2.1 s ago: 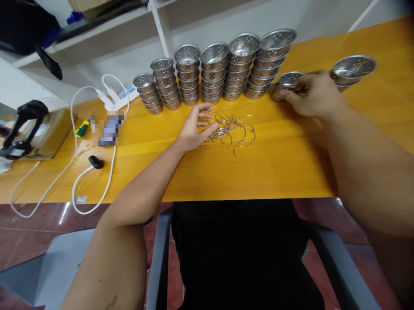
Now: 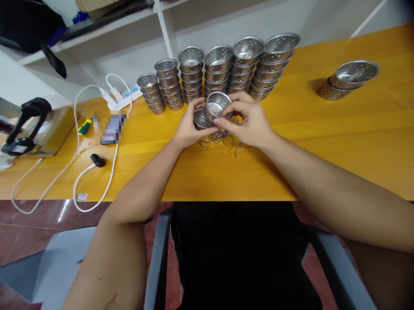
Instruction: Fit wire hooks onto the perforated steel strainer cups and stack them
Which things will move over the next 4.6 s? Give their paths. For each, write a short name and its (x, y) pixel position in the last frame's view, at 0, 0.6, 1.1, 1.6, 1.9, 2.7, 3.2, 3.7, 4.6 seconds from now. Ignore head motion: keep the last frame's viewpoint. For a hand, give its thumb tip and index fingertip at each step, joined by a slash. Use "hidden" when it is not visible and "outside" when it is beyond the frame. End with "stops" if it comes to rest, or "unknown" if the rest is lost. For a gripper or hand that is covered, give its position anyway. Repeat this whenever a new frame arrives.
perforated steel strainer cup: (218, 105) (227, 101) (209, 115) (207, 116) (208, 117) (212, 123) (218, 127) (218, 130) (214, 121)
perforated steel strainer cup: (202, 120) (188, 116) (184, 117) stops
curved wire hook: hidden hidden hidden hidden (222, 124) (229, 103) (227, 101) (223, 115) (223, 113)
left hand: (216, 131)/(205, 97) (196, 123)/(187, 102) (218, 130)/(207, 100) (217, 127)/(208, 110) (217, 132)/(207, 108) (222, 141)/(217, 111) (226, 146)/(224, 117) (221, 146)/(223, 120) (223, 137)/(212, 112)
right hand: (212, 125)/(218, 119) (218, 116)/(227, 110) (212, 129)/(215, 99) (221, 129)/(221, 131) (222, 122)/(222, 124) (238, 88)/(238, 99) (233, 88)/(237, 96) (219, 118)/(219, 117) (216, 117)/(216, 117)

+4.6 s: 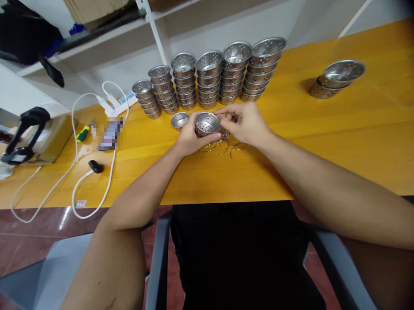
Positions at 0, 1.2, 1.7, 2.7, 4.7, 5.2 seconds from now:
perforated steel strainer cup: (207, 125) (202, 124) (205, 124) (205, 125) (361, 57) (359, 60)
curved wire hook: (217, 115) (211, 119) (209, 125) (207, 126) hidden hidden
left hand: (218, 139)/(207, 115) (218, 129)/(207, 120) (222, 135)/(210, 117) (219, 136)/(210, 117) (215, 128)/(209, 105) (202, 116)/(185, 95)
right hand: (211, 120)/(210, 120) (208, 120)/(209, 122) (207, 124)/(215, 122) (206, 127)/(215, 125) (324, 72)/(380, 43) unknown

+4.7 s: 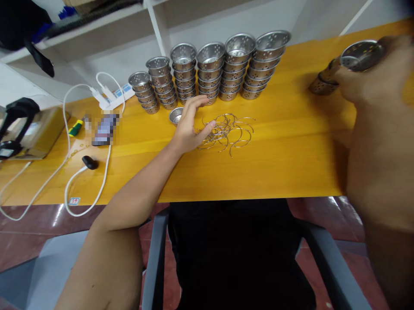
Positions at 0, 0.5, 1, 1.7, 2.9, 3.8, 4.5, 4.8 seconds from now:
perforated steel strainer cup: (176, 115) (176, 115) (188, 112) (196, 113) (195, 115) (204, 118) (203, 119) (207, 122)
curved wire hook: hidden hidden hidden (220, 127) (220, 112) (212, 108) (208, 116) (209, 114)
left hand: (214, 125)/(209, 101) (201, 113)/(184, 89) (202, 120)/(183, 95) (211, 127)/(197, 101) (211, 125)/(199, 101) (219, 132)/(203, 105) (216, 128)/(205, 111) (218, 137)/(209, 111)

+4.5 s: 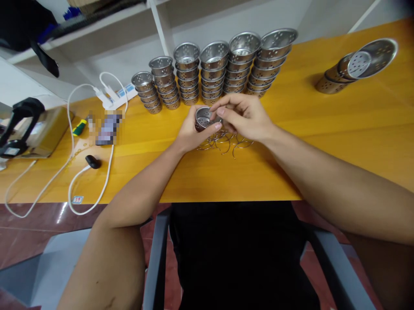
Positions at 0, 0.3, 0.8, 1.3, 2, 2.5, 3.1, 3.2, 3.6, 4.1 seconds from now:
curved wire hook: (211, 115) (213, 114) (219, 104) (217, 108) (216, 108) (211, 113) (207, 119) (207, 119) (207, 120) (211, 110)
left hand: (219, 128)/(208, 111) (221, 137)/(212, 111) (223, 127)/(207, 104) (224, 130)/(210, 103) (226, 132)/(211, 105) (227, 134)/(212, 107) (219, 133)/(210, 110) (219, 132)/(209, 109) (219, 133)/(210, 110) (218, 126)/(206, 105)
right hand: (212, 111)/(209, 114) (217, 108)/(213, 114) (214, 106)/(221, 106) (210, 114)/(215, 115) (209, 114)/(214, 113) (207, 114)/(212, 115) (213, 129)/(215, 123) (212, 129)/(215, 124) (209, 133)/(215, 125) (210, 128)/(213, 110)

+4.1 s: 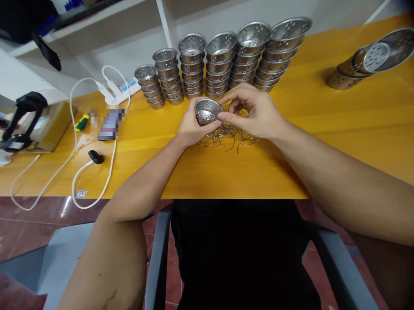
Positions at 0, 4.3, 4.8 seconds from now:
perforated steel strainer cup: (208, 112) (402, 43) (401, 44)
left hand: (222, 122)/(210, 100) (222, 129)/(219, 111) (220, 127)/(219, 109)
right hand: (215, 123)/(218, 105) (329, 101)/(405, 21) unknown

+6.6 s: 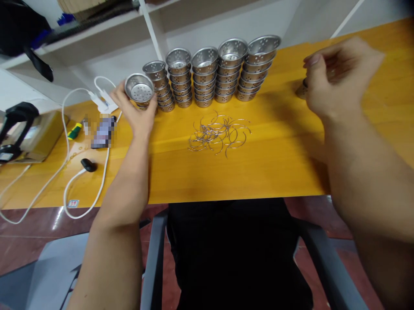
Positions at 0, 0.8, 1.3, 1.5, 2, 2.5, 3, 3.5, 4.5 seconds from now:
perforated steel strainer cup: (140, 90) (197, 126) (196, 124) (194, 122) stops
curved wire hook: hidden hidden (224, 123) (228, 115) (229, 116) (212, 116) (209, 115) (213, 109) (213, 102)
left hand: (157, 99)/(126, 83) (210, 139)/(201, 121) (209, 136)/(199, 117) (207, 134)/(197, 116) (207, 136)/(200, 115) (206, 137)/(207, 116) (205, 135)/(206, 117) (209, 134)/(201, 112) (208, 135)/(195, 110)
right hand: (305, 66)/(299, 67) (227, 133)/(226, 133) (225, 127)/(228, 125) (223, 111)/(232, 110) (222, 102)/(228, 102) (208, 115)/(213, 110) (206, 127)/(198, 116) (211, 112)/(210, 111) (213, 107)/(215, 106)

